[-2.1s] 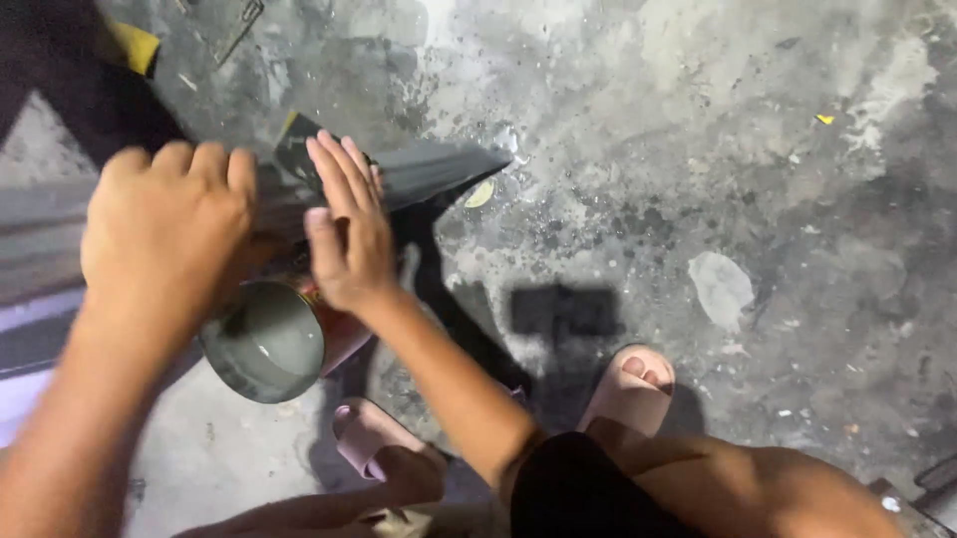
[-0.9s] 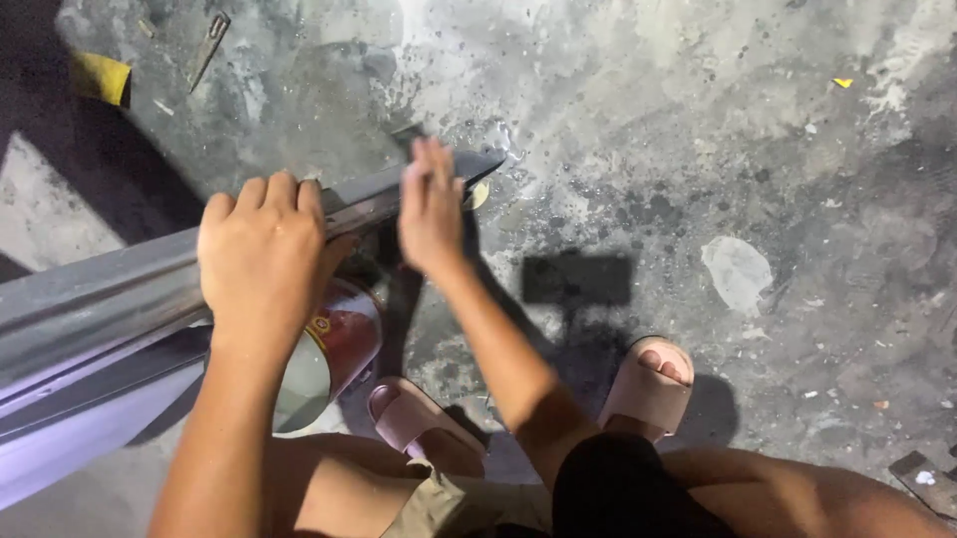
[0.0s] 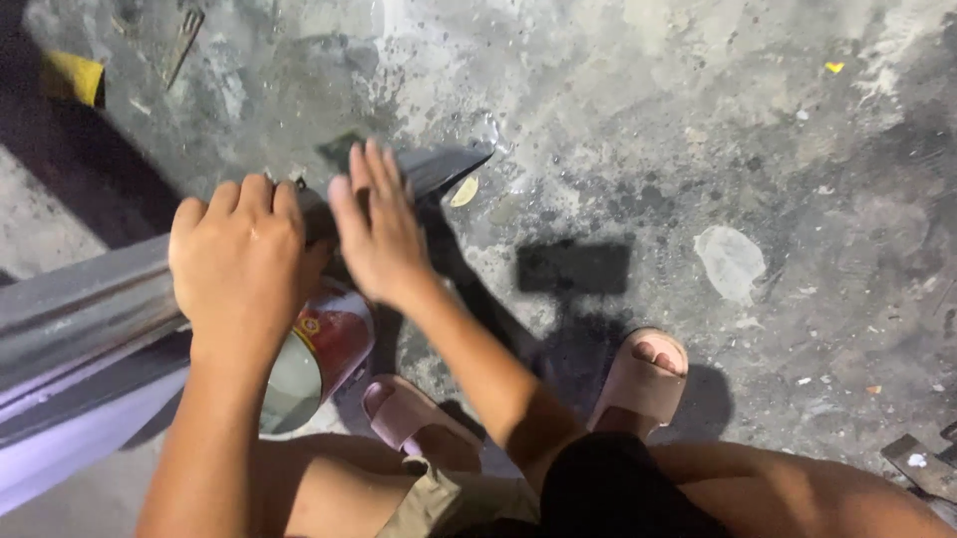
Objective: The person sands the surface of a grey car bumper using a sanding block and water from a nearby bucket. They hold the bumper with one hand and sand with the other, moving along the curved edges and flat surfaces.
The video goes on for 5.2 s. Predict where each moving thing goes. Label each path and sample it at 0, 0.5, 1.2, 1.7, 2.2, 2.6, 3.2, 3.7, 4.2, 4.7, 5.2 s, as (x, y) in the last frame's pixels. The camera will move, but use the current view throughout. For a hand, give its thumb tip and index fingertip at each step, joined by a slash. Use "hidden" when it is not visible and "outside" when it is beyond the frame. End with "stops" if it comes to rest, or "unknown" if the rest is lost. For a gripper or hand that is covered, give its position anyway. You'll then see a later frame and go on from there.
grey car bumper: (112, 317) (102, 318) (100, 315) (102, 316) (91, 314) (89, 317) (84, 324) outside outside outside outside
dark sanding block with yellow edge: (351, 164) (397, 156) (370, 167) (410, 150) (346, 171) (390, 158) (363, 168) (329, 188) (251, 212) (287, 196) outside
left hand: (305, 221)/(281, 222) (324, 231)/(282, 220) (324, 244)/(280, 215) (320, 242)/(282, 206) (310, 234)/(276, 202) (321, 246)/(281, 201) (323, 250)/(285, 200) outside outside outside outside
right hand: (347, 175)/(368, 145) (366, 156)/(390, 136) (338, 179)/(382, 153) (358, 177)/(392, 144) (327, 189)/(357, 158) (347, 168)/(383, 146) (344, 180)/(364, 150) (312, 203)/(309, 159) (218, 250)/(241, 174) (280, 239)/(253, 171) outside

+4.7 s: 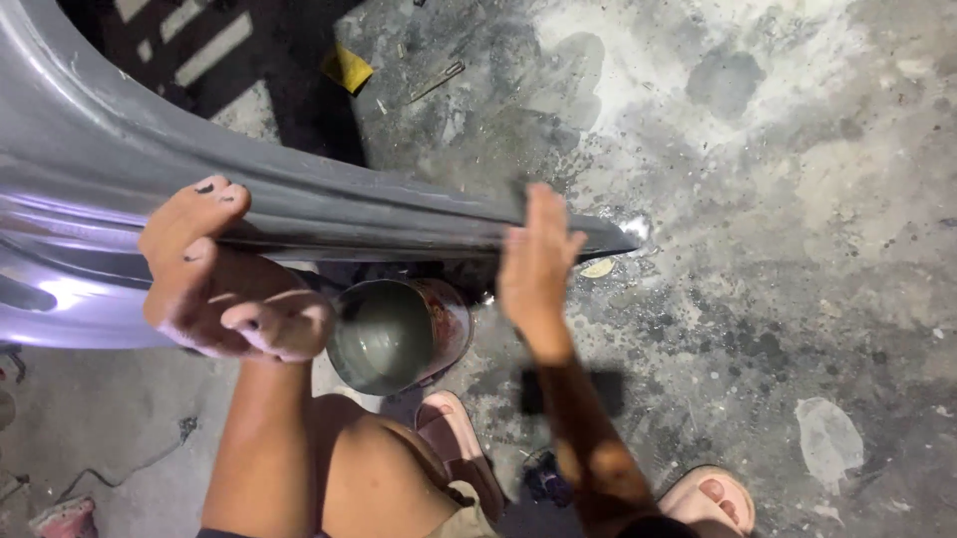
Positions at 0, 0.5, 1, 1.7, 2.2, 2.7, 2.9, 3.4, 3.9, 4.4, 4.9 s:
grey car bumper: (157, 194) (138, 208) (99, 191) (122, 198) (67, 249) (299, 223) (348, 225) (363, 215) (382, 226) (396, 221) (400, 225)
dark sanding block with yellow edge: (534, 206) (367, 171) (291, 147) (307, 142) (440, 181) (564, 203) (577, 212) (573, 212) (600, 237) (618, 231) (628, 235)
left hand: (239, 321)/(214, 261) (216, 359)/(211, 262) (155, 465)/(101, 272) (271, 379)/(304, 187) (323, 336)/(323, 151) (525, 240)/(484, 151) (542, 272)/(531, 183) (517, 227)/(536, 191) (515, 226)/(536, 202) stops
right hand: (511, 233)/(521, 180) (377, 244)/(376, 165) (275, 261)/(294, 137) (301, 259)/(315, 145) (415, 227)/(436, 160) (547, 228)/(566, 194) (571, 218)/(577, 193) (545, 229)/(567, 205) (610, 207)/(603, 223) (634, 202)/(618, 228) (626, 203)/(618, 230)

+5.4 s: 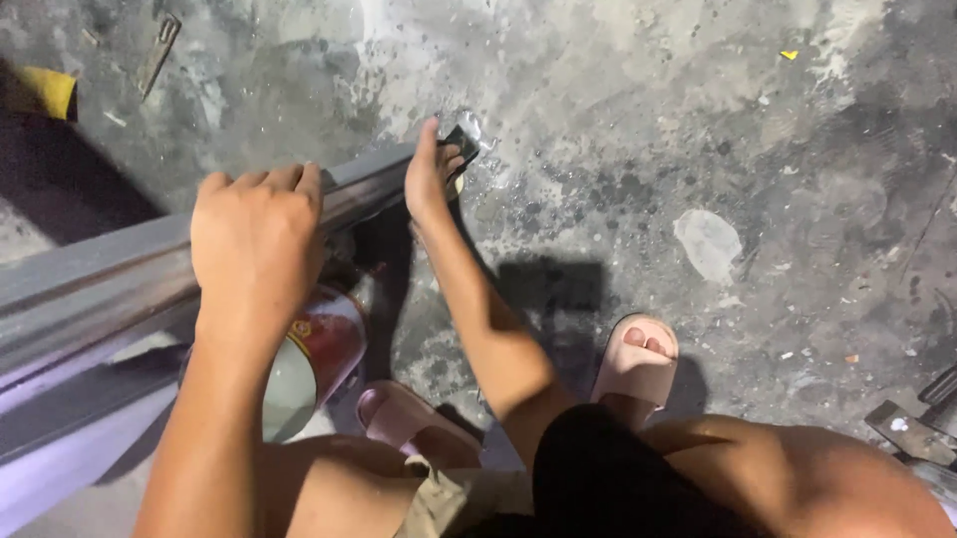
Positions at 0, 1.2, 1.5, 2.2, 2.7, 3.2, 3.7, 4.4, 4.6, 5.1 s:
grey car bumper: (120, 296) (119, 291) (118, 300) (123, 297) (116, 296) (124, 294) (128, 283) (132, 283) (130, 303) (127, 267)
dark sanding block with yellow edge: (456, 149) (434, 152) (446, 159) (437, 160) (436, 139) (428, 147) (453, 144) (451, 156) (443, 176) (407, 177)
left hand: (292, 218)/(305, 184) (291, 220)/(302, 188) (292, 217)/(303, 189) (295, 210)/(305, 183) (287, 218)/(301, 184) (291, 222)/(301, 210) (290, 212)/(300, 206) (294, 216)/(300, 208) (289, 227)/(298, 223) (291, 212)/(300, 207)
right hand: (419, 124)/(446, 146) (406, 128)/(436, 150) (419, 129)/(444, 152) (405, 158)/(418, 144) (411, 133)/(434, 137) (417, 120)/(420, 149) (418, 130)/(448, 147) (425, 140)/(439, 157) (417, 146)/(447, 165) (379, 191)/(412, 178)

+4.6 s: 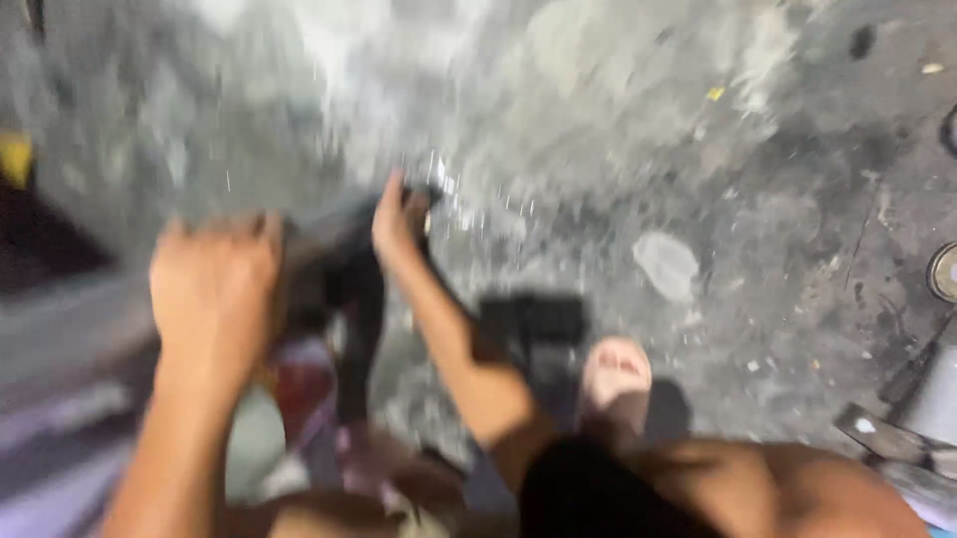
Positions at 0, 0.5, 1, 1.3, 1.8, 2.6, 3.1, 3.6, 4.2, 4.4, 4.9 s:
grey car bumper: (90, 336) (88, 299) (112, 314) (110, 311) (105, 317) (121, 306) stops
dark sanding block with yellow edge: (417, 203) (381, 204) (383, 221) (393, 240) (397, 240) (381, 247) (385, 243) (389, 238) (384, 248) (397, 234) (373, 245)
right hand: (391, 175)/(421, 192) (353, 218)/(386, 206) (367, 214)/(383, 211) (405, 228)/(415, 220) (403, 235)/(431, 183) (383, 252)/(406, 193) (388, 255)/(413, 189) (392, 240)/(427, 181) (382, 249)/(417, 193) (398, 238)/(432, 180) (373, 252)/(402, 190)

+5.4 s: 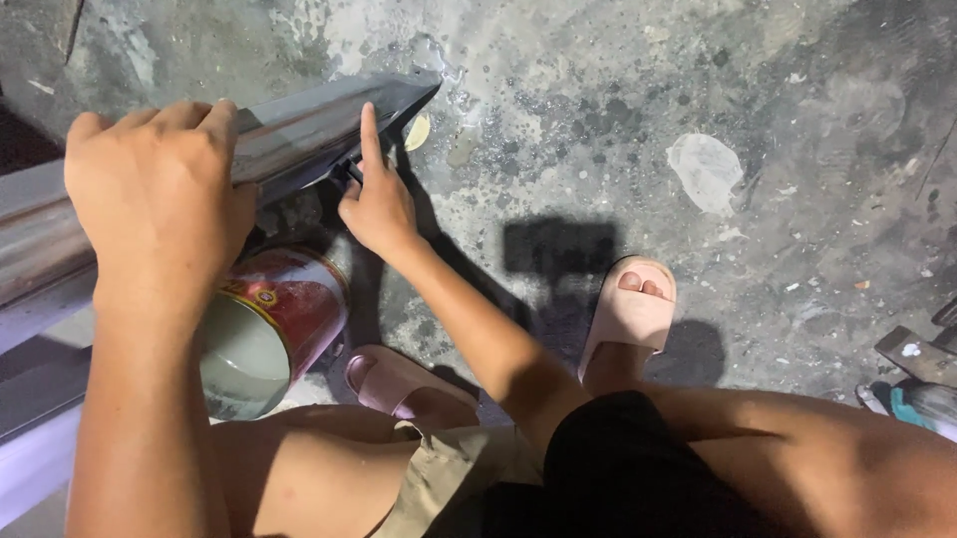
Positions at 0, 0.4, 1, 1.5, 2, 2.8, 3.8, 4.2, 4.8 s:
grey car bumper: (60, 232) (53, 239) (53, 239) (49, 241) (52, 241) (40, 250) (61, 252) (52, 244) (50, 236)
dark sanding block with yellow edge: (348, 176) (384, 153) (370, 178) (401, 110) (376, 100) (378, 87) (386, 107) (429, 87) (398, 97)
left hand: (209, 186)/(212, 165) (204, 188)/(210, 163) (203, 183)/(213, 164) (198, 188)/(208, 169) (198, 178)/(218, 152) (209, 173)/(213, 140) (227, 172)/(229, 147) (231, 181)/(227, 154) (223, 168)/(227, 137)
right hand: (353, 189)/(374, 106) (399, 150)/(418, 112) (348, 147)/(388, 134) (401, 104)/(421, 100) (338, 79)/(395, 85) (360, 86)/(383, 96) (372, 105)/(391, 87) (400, 99)/(407, 104) (391, 104)/(386, 107)

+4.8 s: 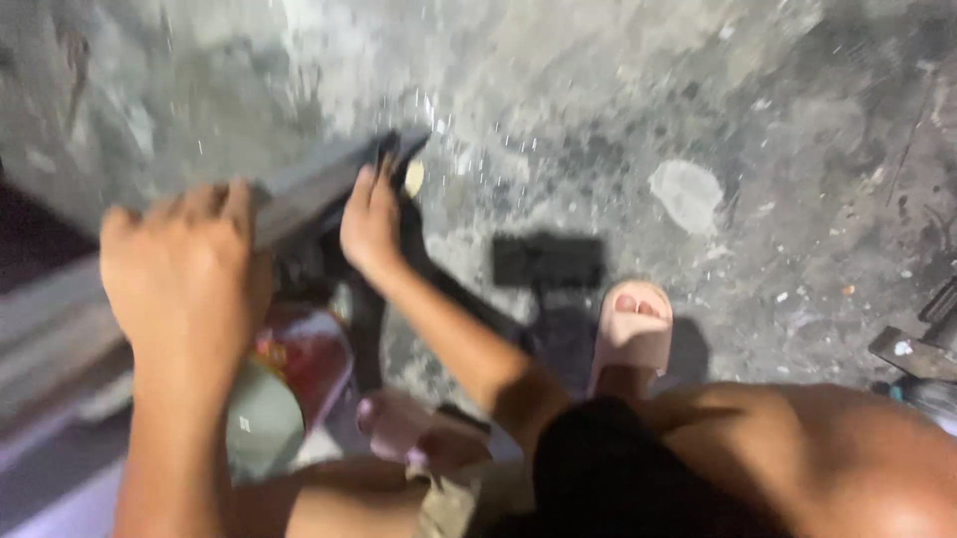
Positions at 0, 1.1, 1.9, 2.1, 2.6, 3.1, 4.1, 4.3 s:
grey car bumper: (75, 336) (73, 347) (78, 338) (73, 347) (75, 367) (82, 317) (140, 300) (144, 301)
dark sanding block with yellow edge: (386, 155) (402, 153) (412, 141) (404, 149) (405, 163) (487, 77) (369, 215) (367, 221)
left hand: (231, 249)/(234, 220) (220, 243)/(233, 242) (230, 237)/(238, 232) (224, 243)/(235, 236) (225, 263)/(230, 248) (235, 246)/(233, 233) (243, 260)/(228, 226) (245, 263)/(231, 225)
right hand: (381, 163)/(375, 165) (386, 163)/(400, 150) (386, 155)/(405, 139) (385, 161)/(399, 147) (387, 168)/(377, 181) (498, 90)/(492, 93) (361, 229)/(392, 151) (363, 233)/(385, 155)

